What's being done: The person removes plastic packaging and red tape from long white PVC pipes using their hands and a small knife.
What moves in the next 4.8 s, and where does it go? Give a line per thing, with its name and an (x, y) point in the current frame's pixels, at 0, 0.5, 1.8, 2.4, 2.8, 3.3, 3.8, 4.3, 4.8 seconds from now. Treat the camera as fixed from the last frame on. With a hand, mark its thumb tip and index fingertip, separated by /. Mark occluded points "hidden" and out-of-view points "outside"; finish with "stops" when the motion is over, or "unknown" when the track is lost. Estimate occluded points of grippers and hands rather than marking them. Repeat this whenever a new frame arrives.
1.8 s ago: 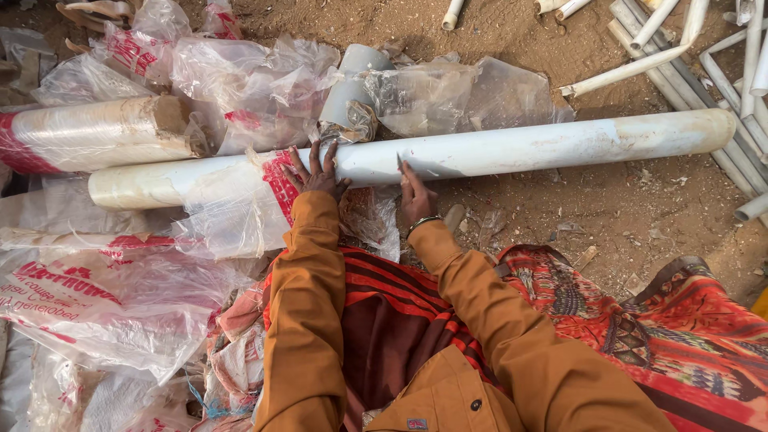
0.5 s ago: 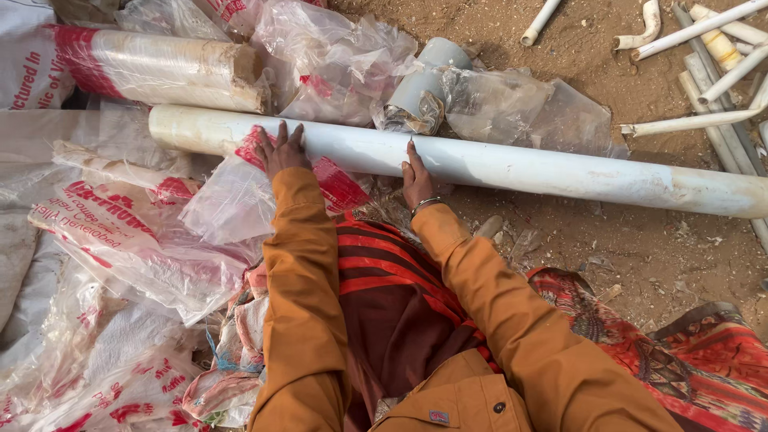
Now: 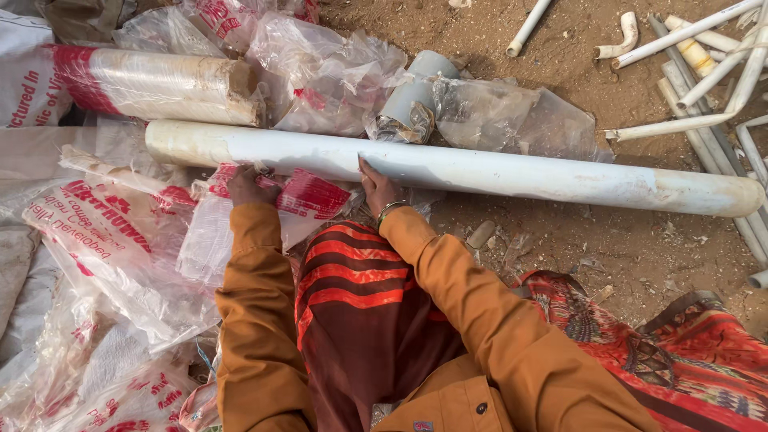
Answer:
long white PVC pipe: (446, 168) (417, 164) (432, 158) (436, 166) (430, 168) (416, 168) (406, 167) (415, 160) (415, 160)
small knife: (361, 162) hidden (516, 164) (558, 184) (531, 175) (530, 166) (556, 179) (303, 163) (335, 145)
left hand: (271, 184)/(260, 172) (300, 183)/(298, 164) (417, 168)/(400, 169) (364, 154)/(322, 143) (384, 168)/(359, 143) (335, 160)/(309, 150) (297, 166)/(292, 162) (272, 188)/(268, 179) (308, 150)/(291, 138)
right hand: (378, 165)/(378, 144) (432, 152)/(433, 132) (514, 182)/(521, 165) (533, 193)/(549, 179) (511, 184)/(529, 170) (515, 174)/(529, 159) (540, 178)/(556, 163) (322, 171)/(321, 146) (346, 159)/(346, 137)

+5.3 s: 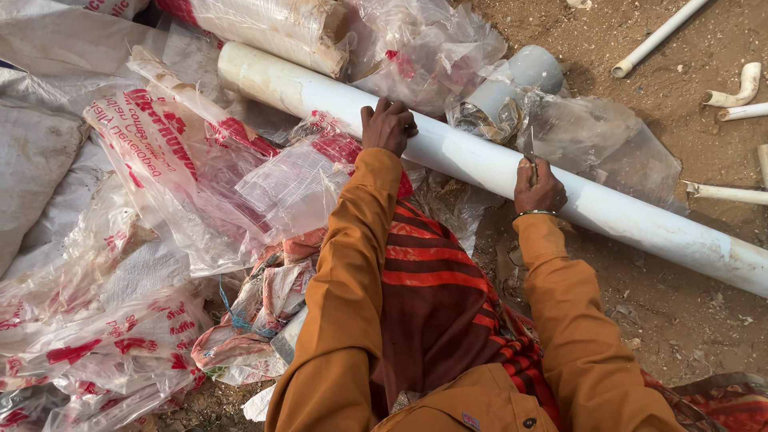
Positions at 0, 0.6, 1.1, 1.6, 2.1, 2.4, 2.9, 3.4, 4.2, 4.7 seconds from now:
long white PVC pipe: (486, 164) (481, 165) (482, 163) (480, 168) (478, 165) (480, 170) (492, 177) (489, 183) (465, 166) (464, 171)
small knife: (530, 146) (553, 145) (553, 144) (546, 148) (547, 146) (545, 146) (543, 147) (539, 150) (480, 160) (500, 173)
clear plastic wrap with red band: (300, 180) (300, 180) (300, 180) (300, 180) (300, 180) (300, 180) (300, 180) (300, 180) (285, 193) (293, 185)
left hand: (412, 130)/(410, 129) (413, 134)/(409, 126) (393, 108)/(388, 106) (402, 129)/(397, 126) (411, 153)/(406, 148) (418, 130)/(416, 136) (466, 177)/(459, 175) (427, 171)/(428, 153) (360, 162)/(354, 114) (358, 160)/(352, 114)
right hand: (523, 164)/(528, 162) (549, 155)/(544, 159) (548, 156)/(543, 161) (543, 154)/(538, 161) (544, 155)/(539, 163) (542, 155)/(537, 162) (540, 160)/(536, 166) (534, 162)/(541, 155) (464, 171)/(480, 154) (481, 180)/(496, 158)

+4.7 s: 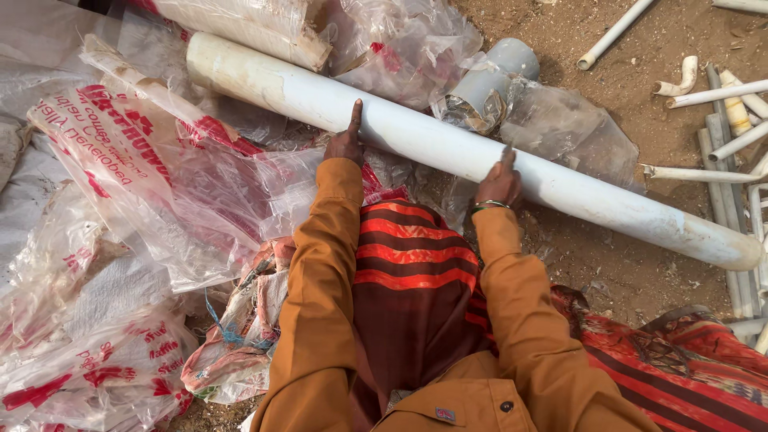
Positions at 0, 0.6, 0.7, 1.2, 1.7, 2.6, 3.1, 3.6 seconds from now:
long white PVC pipe: (466, 155) (478, 155) (484, 156) (489, 161) (504, 161) (502, 159) (492, 150) (492, 150)
small knife: (506, 155) (466, 140) (437, 143) (534, 169) (621, 197) (617, 194) (466, 119) (473, 123)
clear plastic wrap with red band: (300, 182) (300, 182) (300, 182) (300, 182) (300, 182) (300, 182) (315, 169) (315, 171)
left hand: (361, 146)/(357, 98) (365, 146)/(362, 96) (364, 143)/(364, 95) (361, 135)/(359, 88) (365, 133)/(355, 85) (367, 133)/(356, 81) (367, 120)/(362, 116) (358, 137)/(352, 132)
right hand: (489, 162)/(503, 141) (458, 164)/(472, 143) (454, 166)/(466, 143) (533, 192)/(553, 176) (586, 199)/(611, 188) (603, 194)/(615, 186) (467, 134)/(477, 115) (478, 132)/(472, 138)

